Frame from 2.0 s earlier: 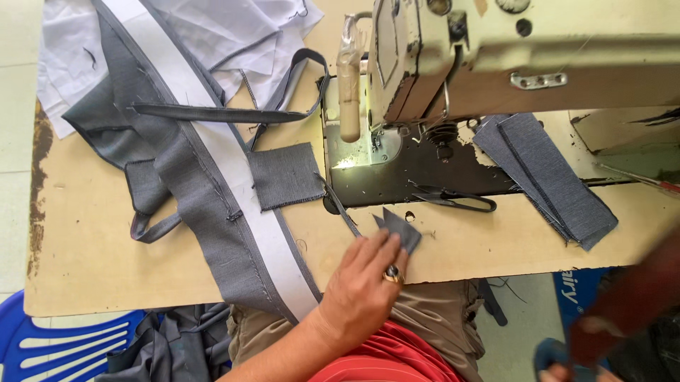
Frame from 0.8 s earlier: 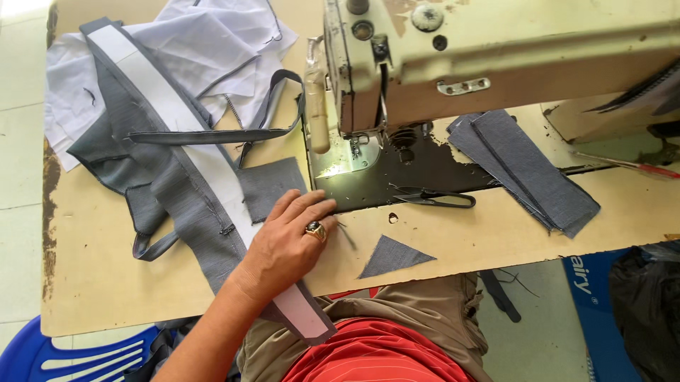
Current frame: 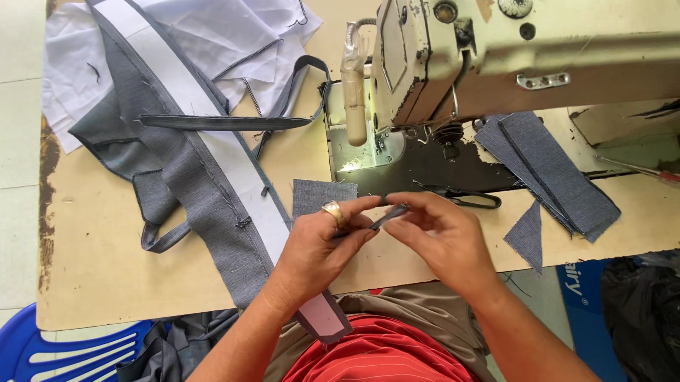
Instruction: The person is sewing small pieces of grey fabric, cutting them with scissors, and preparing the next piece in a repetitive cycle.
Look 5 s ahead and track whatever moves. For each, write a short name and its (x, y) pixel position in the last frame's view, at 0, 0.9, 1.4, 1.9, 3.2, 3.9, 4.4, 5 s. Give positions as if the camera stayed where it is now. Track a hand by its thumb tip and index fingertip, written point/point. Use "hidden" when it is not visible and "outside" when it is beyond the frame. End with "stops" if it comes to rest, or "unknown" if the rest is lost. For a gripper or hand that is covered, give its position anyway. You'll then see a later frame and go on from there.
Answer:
short narrow grey fabric strip: (387, 216) (410, 232) (415, 238) (369, 210) stops
hand needle with thread: hidden hidden hidden hidden (392, 236) (395, 257) (409, 263) (433, 257)
left hand: (373, 237)/(376, 204) (386, 243)/(389, 240) (395, 253)/(396, 249) (359, 216)/(353, 194) (326, 195)/(325, 199) (254, 161)/(250, 166) (260, 169)/(257, 175) (414, 259)/(413, 247)
right hand: (393, 227)/(397, 206) (450, 228)/(436, 228) (435, 231)/(422, 232) (567, 182)/(567, 178) (408, 243)/(403, 254) (414, 268)/(408, 283) (425, 273)/(419, 281) (449, 260)/(442, 269)

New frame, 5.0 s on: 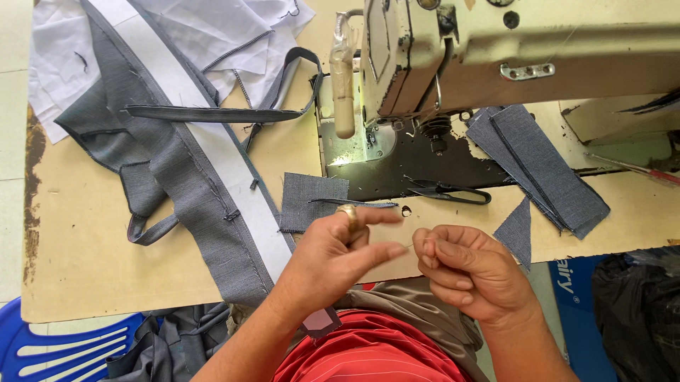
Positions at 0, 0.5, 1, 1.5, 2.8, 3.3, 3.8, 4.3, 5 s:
short narrow grey fabric strip: (354, 203) (354, 203) (354, 203) (354, 203) (354, 203) (369, 204) (400, 250) (395, 226) (348, 222)
hand needle with thread: (421, 249) (418, 241) (415, 239) (401, 234) hidden (565, 238) hidden hidden (410, 248)
left hand: (401, 251)/(401, 240) (403, 238)/(402, 245) (415, 260)/(414, 264) (392, 235)/(386, 243) (415, 294)/(414, 256) (382, 209)/(367, 218) (396, 255)/(397, 257) (380, 242)/(383, 241) (376, 234)/(370, 221)
right hand: (436, 253)/(429, 261) (434, 259)/(429, 265) (424, 237)/(425, 223) (409, 247)/(439, 252) (457, 268)/(454, 274) (605, 267)/(571, 268) (433, 250)/(410, 250) (424, 241)/(417, 243) (419, 260)/(411, 251)

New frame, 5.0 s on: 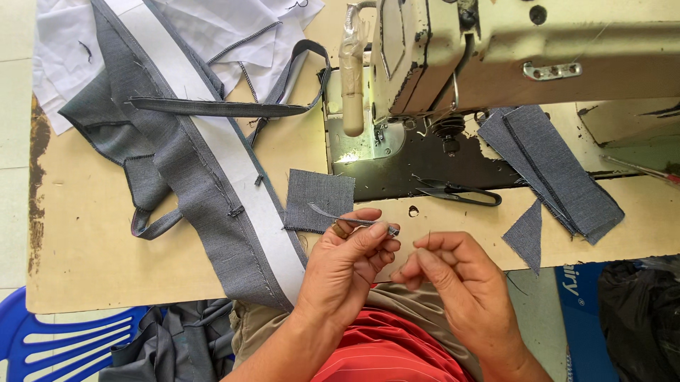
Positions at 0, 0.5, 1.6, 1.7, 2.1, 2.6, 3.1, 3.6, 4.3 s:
short narrow grey fabric strip: (353, 221) (356, 226) (361, 229) (363, 231) (363, 230) (353, 222) (349, 220) (339, 218) (340, 218)
hand needle with thread: (415, 248) (403, 244) (407, 246) (409, 243) (405, 241) (594, 184) (485, 221) (398, 251) (391, 244)
left hand: (381, 234)/(376, 220) (384, 236)/(374, 231) (398, 250)/(381, 231) (399, 251)/(381, 232) (399, 256)/(387, 233) (384, 247)/(375, 223) (382, 240)/(371, 224) (376, 233)/(366, 222) (382, 238)/(371, 225)
right hand: (425, 262)/(416, 252) (413, 267)/(399, 261) (413, 263)/(407, 262) (412, 263)/(408, 263) (407, 266)/(410, 235) (572, 203)/(568, 204) (503, 236)/(505, 227) (402, 276)/(396, 264) (400, 268)/(394, 258)

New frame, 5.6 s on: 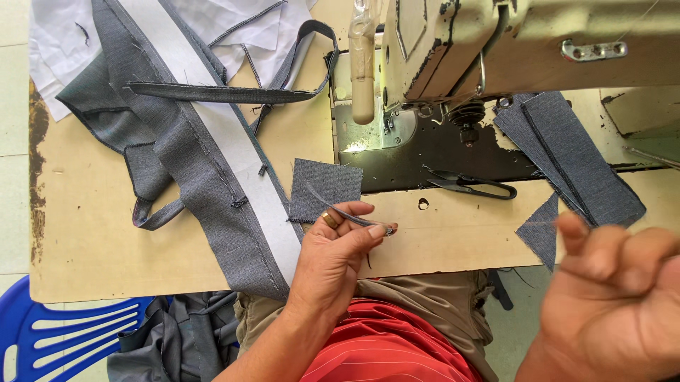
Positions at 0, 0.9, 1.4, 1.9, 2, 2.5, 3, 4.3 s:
short narrow grey fabric strip: (346, 214) (362, 218) (366, 221) (362, 220) (373, 224) (354, 216) (359, 216) (396, 223)
hand needle with thread: (557, 222) (411, 243) (412, 246) (409, 243) (417, 245) (585, 218) (452, 263) (426, 269)
left hand: (383, 236)/(372, 213) (396, 239)/(383, 219) (400, 243)/(387, 219) (398, 244)/(384, 217) (405, 249)/(392, 220) (391, 239)/(377, 213) (391, 236)/(385, 217) (419, 268)/(411, 236)
right hand: (677, 255)/(653, 252) (419, 266)/(412, 256) (421, 268)/(414, 256) (410, 273)/(416, 254) (411, 266)/(429, 233) outside/(665, 251) (441, 272)/(460, 268) (424, 282)/(434, 255)

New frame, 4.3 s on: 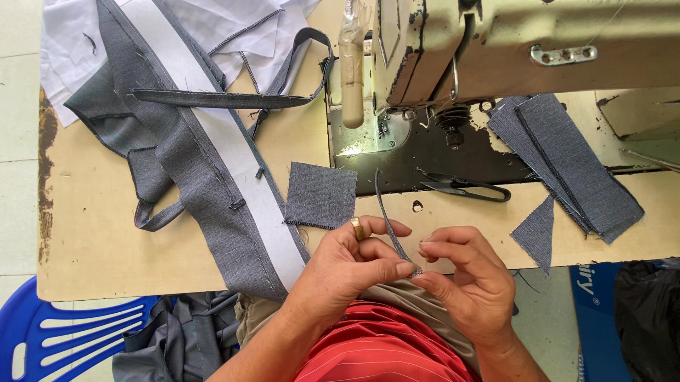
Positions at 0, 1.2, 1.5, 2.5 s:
short narrow grey fabric strip: (389, 225) (404, 220) (413, 222) (410, 228)
left hand: (411, 269)/(405, 238) (401, 238)/(396, 233) (399, 235)/(396, 233) (404, 239)/(398, 235)
right hand: (417, 283)/(427, 257) (402, 253)/(407, 235) (400, 240)/(406, 238) (398, 241)/(403, 238)

